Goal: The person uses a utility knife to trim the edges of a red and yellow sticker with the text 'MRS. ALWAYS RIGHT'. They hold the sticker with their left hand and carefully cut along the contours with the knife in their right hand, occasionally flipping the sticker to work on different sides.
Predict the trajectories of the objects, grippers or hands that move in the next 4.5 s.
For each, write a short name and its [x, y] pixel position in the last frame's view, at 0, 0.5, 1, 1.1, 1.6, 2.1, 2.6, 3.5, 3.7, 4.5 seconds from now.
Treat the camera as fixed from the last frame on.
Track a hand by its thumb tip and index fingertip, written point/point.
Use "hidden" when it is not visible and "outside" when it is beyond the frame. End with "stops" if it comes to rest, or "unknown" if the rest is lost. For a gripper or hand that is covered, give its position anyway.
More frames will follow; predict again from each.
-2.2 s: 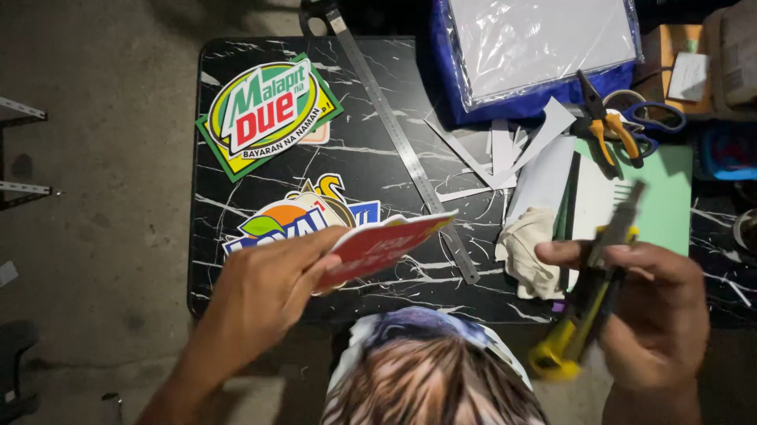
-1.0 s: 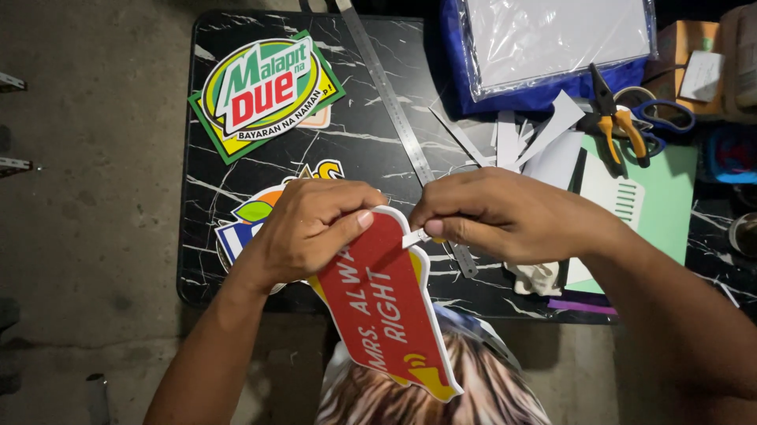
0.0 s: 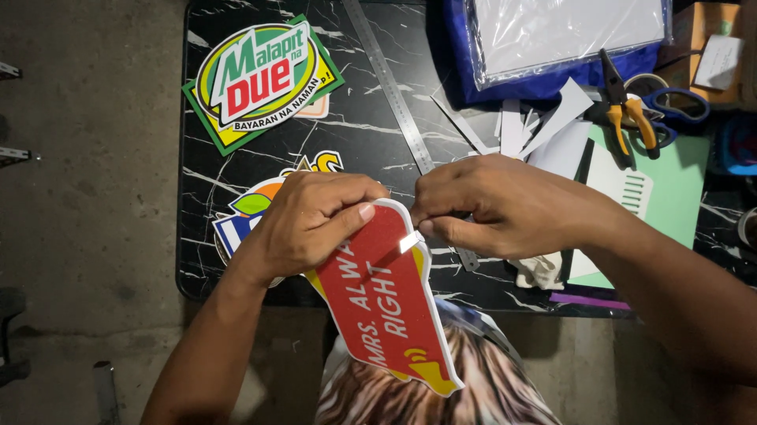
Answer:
yellow and black utility knife: [428, 233] [433, 233] [439, 244] [435, 237] [428, 231] [429, 234] [435, 242] [458, 242] [459, 243] [451, 249]
right hand: [440, 230]/[431, 228] [446, 229]/[432, 231] [450, 244]/[429, 237] [447, 239]/[424, 229] [438, 231]/[419, 227] [443, 231]/[417, 227] [444, 244]/[421, 232] [439, 247]/[418, 232] stops

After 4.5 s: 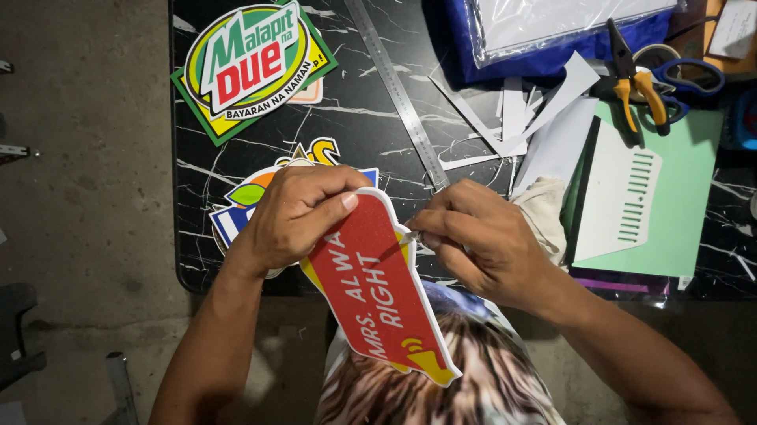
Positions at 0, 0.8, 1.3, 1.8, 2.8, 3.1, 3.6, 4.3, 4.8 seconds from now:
yellow and black utility knife: [450, 240] [450, 241] [447, 239] [446, 238] [450, 240] [448, 243] [449, 242] [446, 222] [446, 255]
right hand: [437, 239]/[419, 224] [434, 241]/[417, 224] [433, 239]/[417, 221] [432, 241]/[416, 224] [428, 252]/[414, 234] [431, 257]/[413, 238] [431, 259]/[413, 242] [448, 219]/[433, 214] [416, 259]/[422, 246]

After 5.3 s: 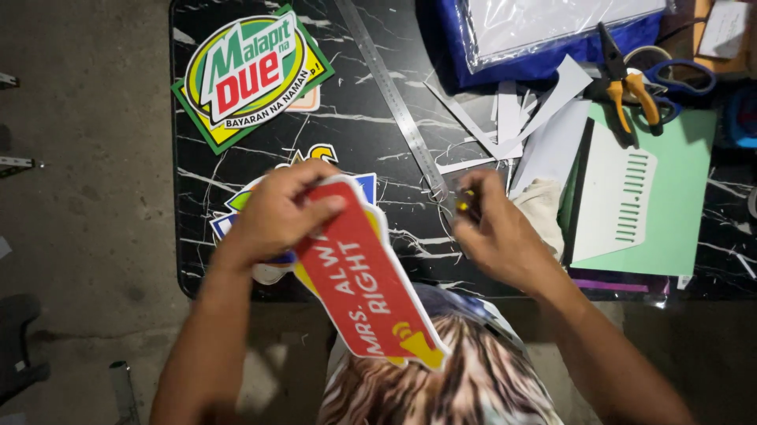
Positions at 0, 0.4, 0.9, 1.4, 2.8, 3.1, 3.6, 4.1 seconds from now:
red and yellow 'MRS. ALWAYS RIGHT' sticker sign: [361, 273] [376, 205] [469, 237] [486, 252] [479, 231] [475, 235] [479, 216] [474, 229]
yellow and black utility knife: [466, 203] [579, 196] [518, 259] [594, 280] [557, 312] [556, 315] [554, 293] [548, 317]
left hand: [342, 206]/[341, 197] [308, 212]/[299, 204] [372, 271]/[375, 241] [436, 308]/[441, 264] [438, 335]/[423, 298] [435, 342]/[422, 305] stops
right hand: [458, 220]/[464, 185] [585, 174]/[611, 167] [516, 253]/[549, 206] [591, 310]/[587, 281] [541, 303]/[580, 284] [546, 308]/[582, 291] [559, 278]/[562, 285] [543, 308]/[557, 296]

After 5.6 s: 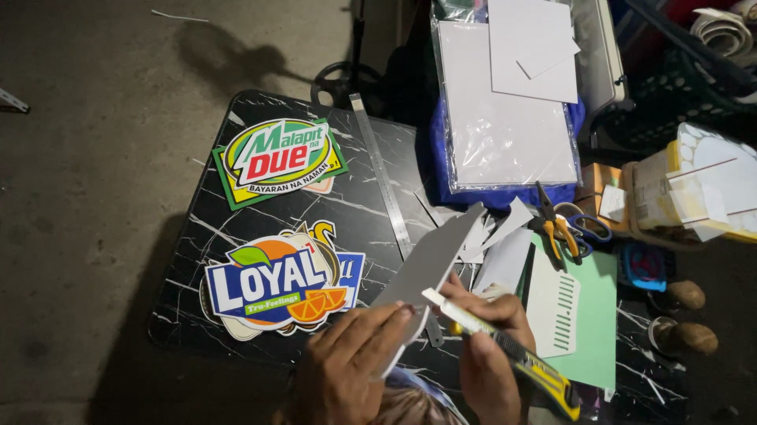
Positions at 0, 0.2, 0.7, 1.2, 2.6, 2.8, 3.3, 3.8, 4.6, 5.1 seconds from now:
red and yellow 'MRS. ALWAYS RIGHT' sticker sign: [420, 283] [417, 292] [401, 324] [357, 326] [364, 334] [364, 334] [362, 334] stops
yellow and black utility knife: [511, 349] [528, 345] [545, 324] [479, 323] [417, 280] [417, 280] [415, 284] [416, 287] [417, 293] [416, 300]
left hand: [383, 355]/[402, 306] [386, 342]/[394, 303] [336, 289]/[336, 277] [343, 248]/[340, 251] [360, 249]/[360, 259] [359, 247]/[358, 258] [357, 248]/[357, 260] [357, 251]/[356, 262] [353, 248]/[353, 258] [347, 248]/[347, 258]
right hand: [480, 335]/[478, 315] [509, 327]/[494, 297] [496, 304]/[520, 285] [507, 323]/[498, 291] [400, 297]/[384, 275] [401, 299]/[383, 275] [401, 302]/[381, 279] [403, 303]/[381, 281] [406, 313]/[382, 286] [406, 318]/[382, 289]

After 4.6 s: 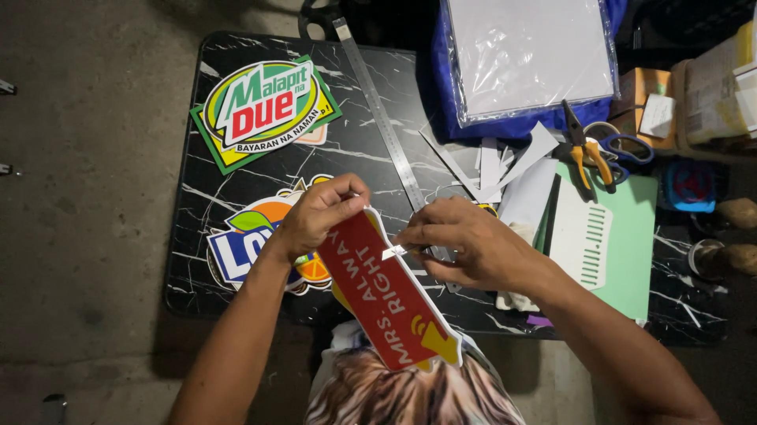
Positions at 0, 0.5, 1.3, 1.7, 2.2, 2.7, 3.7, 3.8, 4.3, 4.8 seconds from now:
yellow and black utility knife: [438, 246] [437, 254] [442, 264] [445, 270] [451, 276] [455, 282] [469, 299] [470, 301] [475, 307] [478, 297]
left hand: [361, 200]/[363, 210] [354, 200]/[357, 209] [351, 198]/[352, 211] [350, 196]/[351, 211] [348, 197]/[349, 213] stops
right hand: [426, 267]/[397, 241] [426, 273]/[397, 246] [432, 283]/[406, 257] [440, 286]/[410, 259] [444, 292]/[415, 265] [448, 297]/[418, 270] [462, 315]/[435, 288] [463, 318]/[441, 292] [467, 323]/[443, 300] [467, 314]/[443, 294]

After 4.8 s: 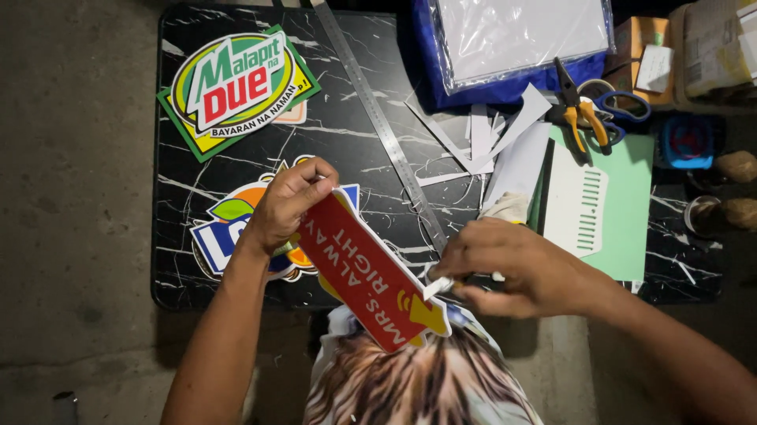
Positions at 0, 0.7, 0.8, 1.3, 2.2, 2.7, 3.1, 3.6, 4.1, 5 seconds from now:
red and yellow 'MRS. ALWAYS RIGHT' sticker sign: [363, 272] [363, 271] [366, 273] [365, 286] [363, 286] [361, 284] [361, 281] [364, 285] stops
yellow and black utility knife: [473, 276] [457, 201] [444, 207] [395, 230] [390, 239] [394, 249] [399, 255] [387, 233] [388, 238] [393, 246]
right hand: [461, 294]/[436, 275] [443, 207]/[436, 187] [433, 220]/[420, 196] [385, 246]/[365, 223] [381, 256]/[360, 230] [384, 268]/[365, 240] [391, 270]/[373, 245] [376, 250]/[360, 223] [376, 256]/[361, 230] [381, 264]/[362, 236]

